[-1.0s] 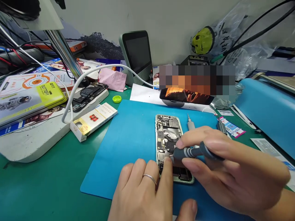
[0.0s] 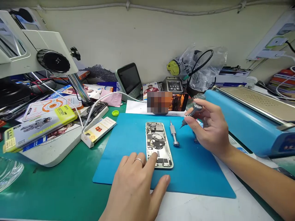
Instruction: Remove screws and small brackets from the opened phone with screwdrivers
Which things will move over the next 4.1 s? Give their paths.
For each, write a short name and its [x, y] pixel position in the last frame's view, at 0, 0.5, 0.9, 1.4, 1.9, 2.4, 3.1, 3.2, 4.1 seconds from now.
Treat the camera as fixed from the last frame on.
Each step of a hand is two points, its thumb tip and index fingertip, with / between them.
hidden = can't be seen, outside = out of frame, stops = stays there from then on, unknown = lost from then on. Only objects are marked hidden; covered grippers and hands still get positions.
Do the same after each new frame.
dark gray precision screwdriver: [192, 114] [186, 119] [188, 120] [188, 120] [188, 120] [206, 115] [214, 125] [215, 127] [168, 135]
left hand: [161, 170]/[157, 155] [160, 176]/[155, 154] [159, 179]/[154, 154] [158, 183]/[153, 155] [161, 181]/[153, 152] [160, 178]/[158, 152] [160, 177]/[156, 145] [160, 175]/[153, 143] [160, 194]/[155, 155]
right hand: [185, 118]/[191, 100] [181, 122]/[182, 106] [182, 126]/[187, 106] [183, 121]/[181, 118] [183, 121]/[181, 114] [213, 104]/[198, 109] [192, 122]/[193, 120] [191, 124]/[192, 121] [164, 144]/[174, 108]

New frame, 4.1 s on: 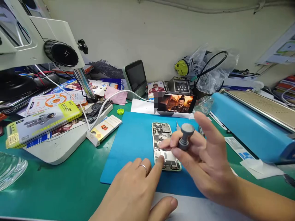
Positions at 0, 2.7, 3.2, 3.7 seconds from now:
dark gray precision screwdriver: [184, 141] [167, 146] [167, 147] [162, 145]
right hand: [177, 149]/[197, 114] [164, 160]/[168, 138] [164, 157]/[162, 141] [165, 154]/[164, 133]

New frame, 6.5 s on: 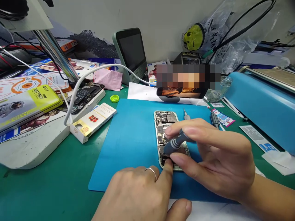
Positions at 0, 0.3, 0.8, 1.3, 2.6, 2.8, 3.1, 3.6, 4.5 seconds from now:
dark gray precision screwdriver: [176, 142] [175, 141] [180, 138] [188, 129] [190, 122] [193, 116] [186, 129] [188, 126] [190, 126]
right hand: [173, 151]/[178, 129] [177, 150]/[183, 128] [179, 145]/[192, 120] [182, 138]/[205, 111] [186, 128]/[203, 106] [191, 123]/[210, 100] [185, 130]/[195, 110] [185, 129]/[198, 110] [188, 127]/[203, 108]

